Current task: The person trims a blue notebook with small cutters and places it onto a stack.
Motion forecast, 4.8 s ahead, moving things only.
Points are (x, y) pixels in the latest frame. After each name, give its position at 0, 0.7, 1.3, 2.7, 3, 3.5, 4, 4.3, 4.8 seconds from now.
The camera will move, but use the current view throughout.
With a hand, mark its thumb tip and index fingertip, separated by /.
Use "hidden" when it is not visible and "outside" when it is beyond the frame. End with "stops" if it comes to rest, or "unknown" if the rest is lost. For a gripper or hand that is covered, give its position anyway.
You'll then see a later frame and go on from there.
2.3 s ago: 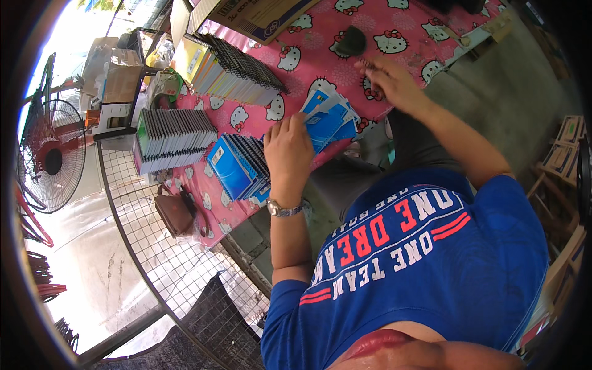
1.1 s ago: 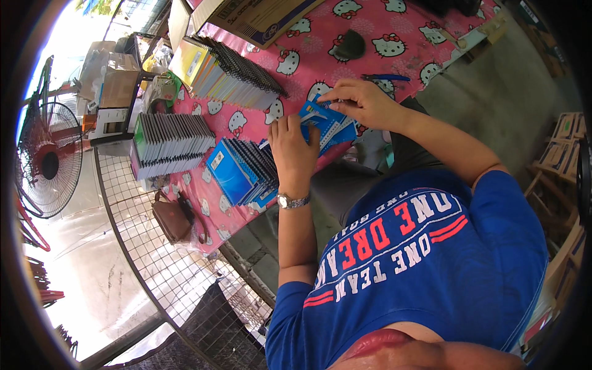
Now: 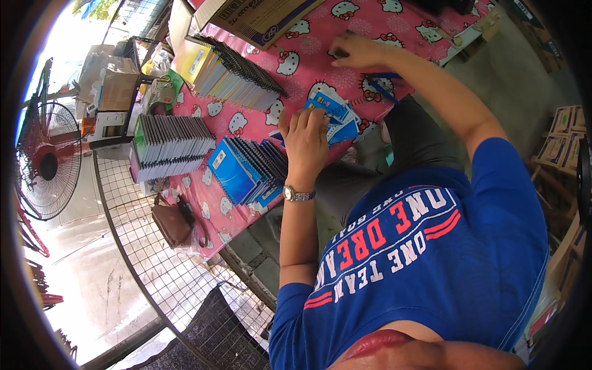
blue-handled cutters: (381, 85) (381, 85) (381, 85) (321, 129) (315, 132) (337, 123) (396, 63) stops
dark green block: (342, 51) (337, 82) (315, 92) (353, 49) stops
blue spiral notebook: (324, 123) (323, 119) (319, 121) (310, 109) (307, 106) (272, 114) (226, 153) (232, 173) (232, 173)
left hand: (328, 124)/(321, 112) (314, 124)/(302, 115) (305, 128)/(294, 121) (287, 124)/(282, 122) (286, 128)/(286, 126) (260, 147)/(252, 144) (232, 145)/(223, 139) (331, 143)/(326, 132) (306, 123)/(300, 111)
right hand: (340, 67)/(336, 56) (355, 91)/(324, 92) (335, 96)/(309, 99) (336, 147)/(317, 119) (328, 147)/(308, 121) (337, 134)/(319, 119) (400, 19)/(401, 11) (404, 9)/(405, 2) (354, 68)/(349, 54)

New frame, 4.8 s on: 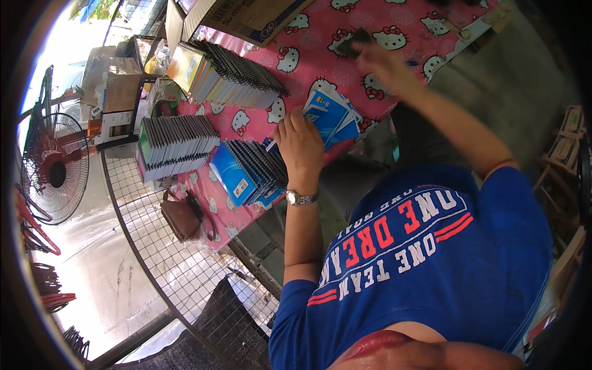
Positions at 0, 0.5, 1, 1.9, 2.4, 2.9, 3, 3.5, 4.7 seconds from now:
dark green block: (354, 43) (354, 43) (354, 43) (354, 43) (354, 43) (354, 43) (354, 43) (337, 98) (302, 96)
left hand: (310, 120)/(303, 108) (321, 117)/(316, 109) (324, 115)/(320, 105) (328, 117)/(319, 108) (327, 116)/(319, 106) (324, 125)/(319, 114) (319, 129)/(314, 116) (328, 124)/(316, 113) (309, 123)/(295, 114)
right hand: (361, 63)/(356, 47) (339, 103)/(324, 98) (347, 105)/(327, 102) (334, 101)/(333, 105) (341, 107)/(331, 102) (336, 120)/(319, 103) (334, 95)/(324, 79) (355, 94)/(333, 95) (320, 93)/(311, 95)

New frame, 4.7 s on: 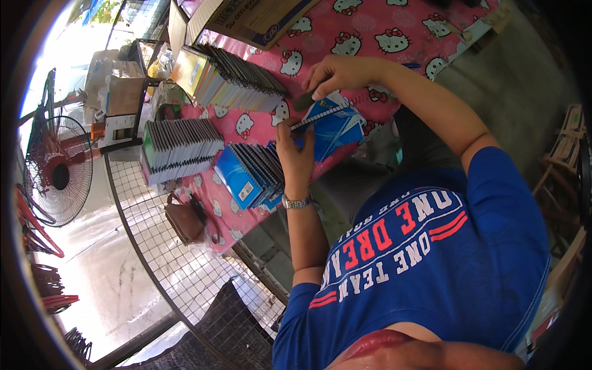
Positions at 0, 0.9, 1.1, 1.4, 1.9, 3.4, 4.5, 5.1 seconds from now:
blue-handled cutters: hidden (369, 101) (328, 136) (322, 145) (327, 148) (383, 92) stops
dark green block: (304, 101) (356, 43) stops
blue spiral notebook: (320, 125) (317, 115) (316, 112) (317, 110) (317, 112) (232, 181) stops
left hand: (312, 128)/(298, 119) (298, 128)/(291, 124) (299, 128)/(296, 125) (300, 133)/(298, 129) (303, 140)/(301, 137) (233, 205)/(227, 205) (338, 144)/(334, 129) (338, 144)/(336, 128)
right hand: (322, 98)/(313, 100) (372, 116)/(363, 85) (345, 149)/(327, 121) (336, 152)/(317, 131) (339, 157)/(321, 135) (384, 72)/(379, 57) (419, 12)/(418, 7) outside

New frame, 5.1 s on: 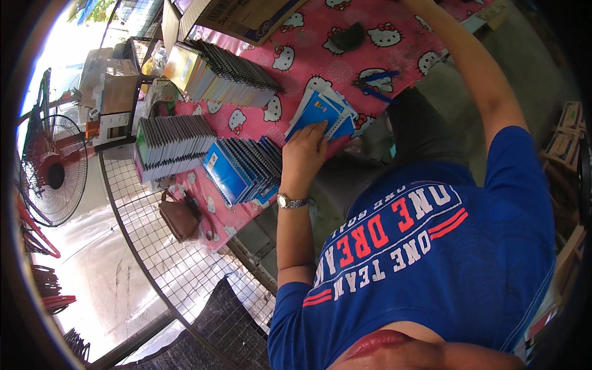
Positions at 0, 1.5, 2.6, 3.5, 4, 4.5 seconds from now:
dark green block: (348, 37) (348, 37) (348, 37) (340, 72) (361, 52) (351, 53)
left hand: (329, 139)/(326, 123) (324, 119)/(316, 107) (325, 126)/(317, 118) (328, 124)/(308, 117) (329, 115)/(305, 114) (322, 118)/(301, 112)
right hand: outside (335, 112)/(321, 104) (323, 97)/(314, 91) (348, 85)/(332, 73) (348, 111)/(342, 100) (343, 74)/(336, 59)

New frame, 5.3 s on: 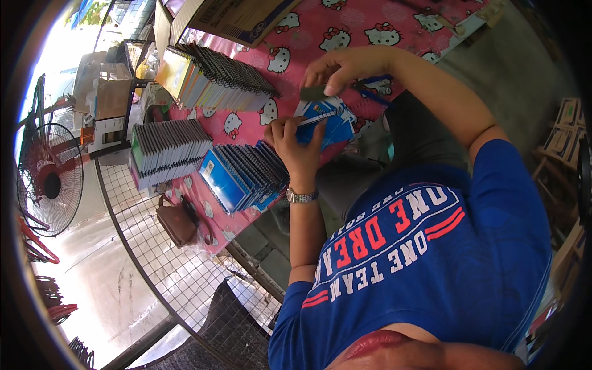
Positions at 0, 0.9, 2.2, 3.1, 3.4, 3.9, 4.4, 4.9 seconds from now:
blue-handled cutters: (371, 88) (371, 88) (371, 88) (371, 88) (371, 88) (371, 88) (353, 121) (323, 154)
dark green block: (314, 92) (349, 48) (317, 97) (308, 105) (303, 108) (349, 43) stops
blue spiral notebook: (311, 126) (310, 126) (317, 129) (320, 126) (319, 124) (309, 109) (315, 116) (311, 111)
left hand: (323, 124)/(303, 122) (318, 121)/(300, 118) (306, 130)/(295, 121) (310, 128)/(299, 120) (309, 127)/(297, 118) (292, 125)/(286, 122) (297, 126)/(292, 123) (292, 135)/(289, 128)
right hand: (334, 89)/(312, 82) (327, 116)/(324, 107) (330, 111)/(314, 107) (318, 111)/(301, 110) (320, 113)/(303, 112) (364, 84)/(360, 52) (359, 123)/(350, 88) (331, 154)/(313, 128)

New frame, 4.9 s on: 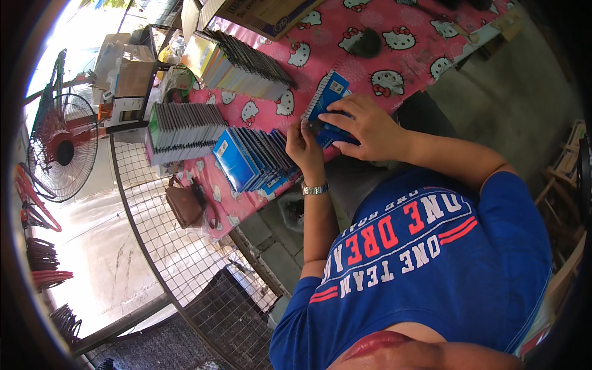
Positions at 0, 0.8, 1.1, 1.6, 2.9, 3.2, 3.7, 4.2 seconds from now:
blue-handled cutters: (329, 129) (332, 134) (334, 131) (403, 71) stops
blue spiral notebook: (327, 103) (324, 100) (289, 98) (235, 160) stops
blue spiral notebook: hidden hidden (325, 118) (325, 118) (322, 106) (335, 112) (331, 118) (335, 113)
left hand: (307, 124)/(304, 117) (308, 125)/(305, 119) (280, 128)/(273, 124) (223, 145)/(212, 132) (326, 117)/(325, 107) (323, 116)/(321, 110) (319, 106)/(315, 98) (330, 110)/(326, 98)
right hand: (341, 143)/(326, 116) (344, 144)/(330, 120) (347, 140)/(327, 127) (410, 20)/(409, 13) (361, 84)/(355, 75) (367, 83)/(357, 75) (336, 113)/(328, 91) (348, 98)/(333, 91)

